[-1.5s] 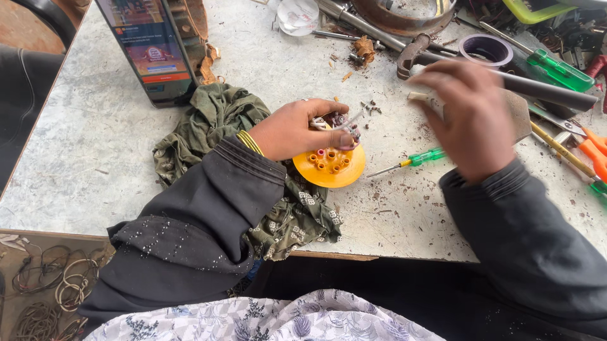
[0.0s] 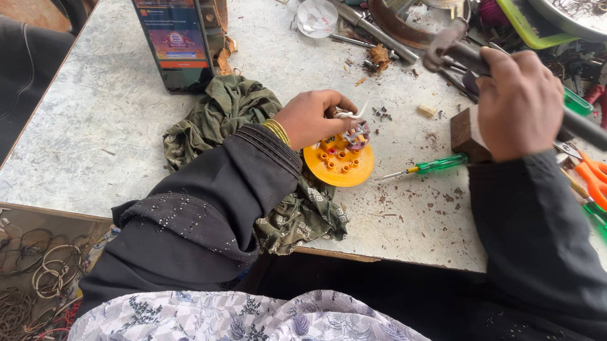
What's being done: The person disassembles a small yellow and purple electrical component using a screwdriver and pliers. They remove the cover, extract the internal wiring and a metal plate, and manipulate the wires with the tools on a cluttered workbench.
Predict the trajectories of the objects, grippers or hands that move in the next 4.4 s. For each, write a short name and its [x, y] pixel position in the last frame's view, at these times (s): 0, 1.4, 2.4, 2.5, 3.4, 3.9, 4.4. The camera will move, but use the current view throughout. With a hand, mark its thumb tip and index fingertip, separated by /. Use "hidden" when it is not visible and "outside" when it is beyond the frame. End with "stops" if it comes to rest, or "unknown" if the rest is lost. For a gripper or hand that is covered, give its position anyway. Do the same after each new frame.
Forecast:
claw hammer: [493, 72] [446, 108] [438, 110] [467, 110] [437, 111] stops
left hand: [351, 125]/[351, 111] [348, 126]/[352, 112] [351, 117]/[354, 102] [352, 111]/[355, 96] [347, 107]/[358, 90] [354, 107]/[358, 88] [353, 96]/[370, 94]
right hand: [478, 80]/[487, 62] [448, 134]/[440, 102] [434, 129]/[435, 102] [452, 115]/[457, 89] [399, 130]/[401, 128] [410, 131]/[416, 110] [395, 138]/[394, 96]

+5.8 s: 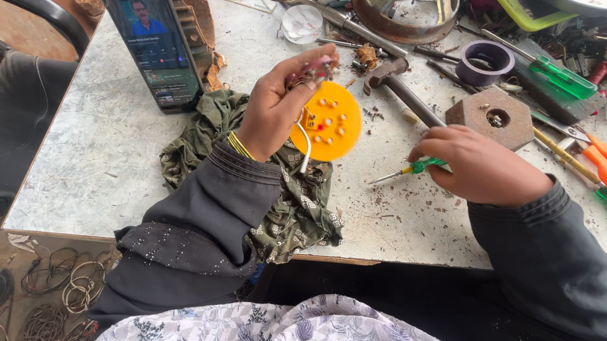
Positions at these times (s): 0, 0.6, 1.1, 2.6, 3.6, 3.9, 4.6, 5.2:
yellow disc component with wired purple plate: [323, 114] [321, 151] [328, 159] [330, 157] [331, 159] [331, 158] [334, 161] [344, 173]
small green and yellow screwdriver: [414, 168] [400, 133] [364, 152] [362, 146] [370, 151] [364, 148] [365, 153] [381, 143]
left hand: [312, 84]/[328, 44] [313, 72]/[343, 94] [320, 83]/[356, 100] [330, 96]/[358, 110] [324, 96]/[353, 109] [321, 96]/[349, 109] [325, 97]/[357, 114] [366, 136]/[379, 107]
right hand: [426, 168]/[411, 157] [404, 150]/[392, 135] [385, 160]/[363, 152] [376, 167]/[367, 140] [373, 163]/[368, 144] [376, 161]/[367, 138] [370, 164]/[364, 142] [378, 149]/[373, 149]

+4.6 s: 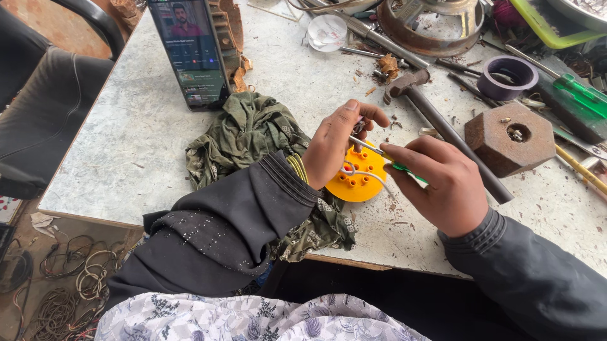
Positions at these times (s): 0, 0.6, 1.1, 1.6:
yellow disc component with wired purple plate: [356, 168] [364, 180] [359, 177] [357, 166]
small green and yellow screwdriver: [392, 160] [409, 151] [419, 144] [409, 148]
left hand: [351, 105]/[381, 123] [389, 145]/[403, 117] [391, 146]/[389, 132] [289, 123]/[265, 114]
right hand: [392, 172]/[388, 150] [399, 159]/[394, 158] [399, 150]/[409, 143] [392, 155]/[399, 150]

